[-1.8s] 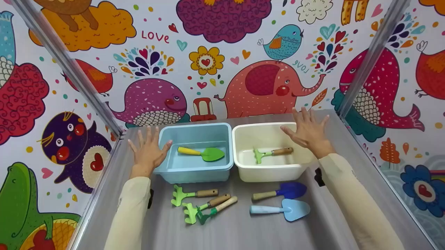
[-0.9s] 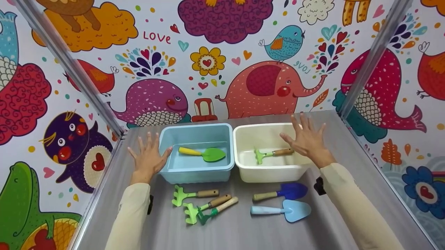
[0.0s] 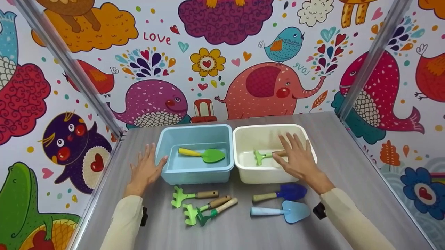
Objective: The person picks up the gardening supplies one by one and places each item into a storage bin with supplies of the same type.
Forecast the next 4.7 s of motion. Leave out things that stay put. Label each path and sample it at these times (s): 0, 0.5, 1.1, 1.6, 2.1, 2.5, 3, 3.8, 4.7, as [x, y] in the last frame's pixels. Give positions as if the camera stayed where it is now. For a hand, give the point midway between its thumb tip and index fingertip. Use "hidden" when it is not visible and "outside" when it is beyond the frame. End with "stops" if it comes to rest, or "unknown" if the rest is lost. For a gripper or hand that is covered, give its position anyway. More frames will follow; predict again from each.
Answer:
light blue plastic trowel: [283, 212] [283, 212] [283, 212] [283, 212] [283, 212] [283, 212] [281, 211] [281, 209] [277, 205]
left hand: [159, 153] [154, 156] [154, 162] [155, 164] stops
right hand: [276, 149] [268, 163] [263, 185] [260, 197] [260, 207] [259, 211] [259, 214] [260, 214] [257, 208]

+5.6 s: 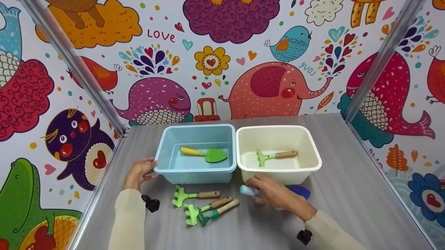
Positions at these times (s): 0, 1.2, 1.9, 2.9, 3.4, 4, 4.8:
light blue plastic trowel: [267, 198] [248, 183] [238, 180] [222, 163] [212, 158] [207, 154] [203, 150]
right hand: [250, 197] [231, 180] [223, 173] [207, 156] [197, 152] [192, 147] [188, 144]

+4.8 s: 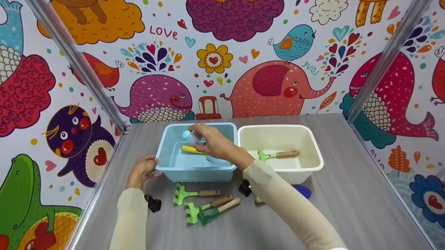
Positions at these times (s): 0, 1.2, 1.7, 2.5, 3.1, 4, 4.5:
light blue plastic trowel: [205, 149] [205, 149] [208, 151] [209, 156] [202, 163] stops
right hand: [190, 142] [193, 146] [198, 147] [202, 151] [208, 150] [220, 145] [223, 151]

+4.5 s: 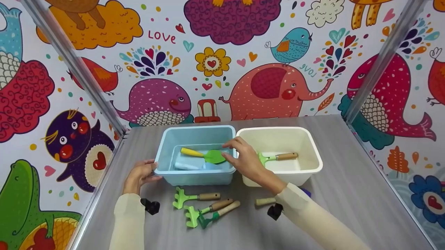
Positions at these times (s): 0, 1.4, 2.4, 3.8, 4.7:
right hand: [222, 154] [248, 188] [256, 197] [262, 205] [270, 206]

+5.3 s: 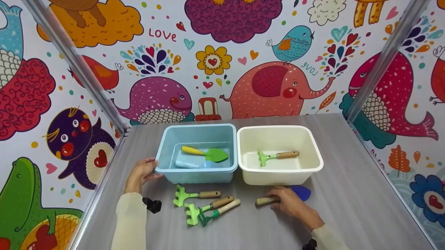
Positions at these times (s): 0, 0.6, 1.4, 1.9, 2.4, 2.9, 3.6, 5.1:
dark blue trowel with wooden handle: [284, 197] [283, 200] [275, 202] [268, 197] [263, 193] [261, 184] [250, 172] [235, 157]
right hand: [269, 205] [267, 203] [256, 201] [251, 193] [247, 186] [246, 174] [234, 162] [230, 145]

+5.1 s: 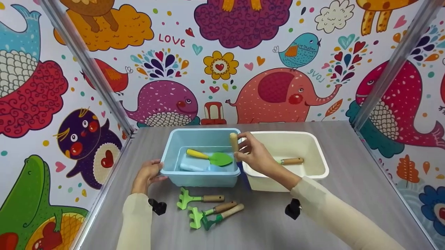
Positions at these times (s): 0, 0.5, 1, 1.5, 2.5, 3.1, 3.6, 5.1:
dark blue trowel with wooden handle: [240, 161] [236, 151] [230, 143] [228, 144] [223, 155] [224, 154] [225, 156] [214, 164]
right hand: [234, 149] [231, 140] [227, 133] [226, 134] [218, 150] [219, 147] [221, 148] [246, 144]

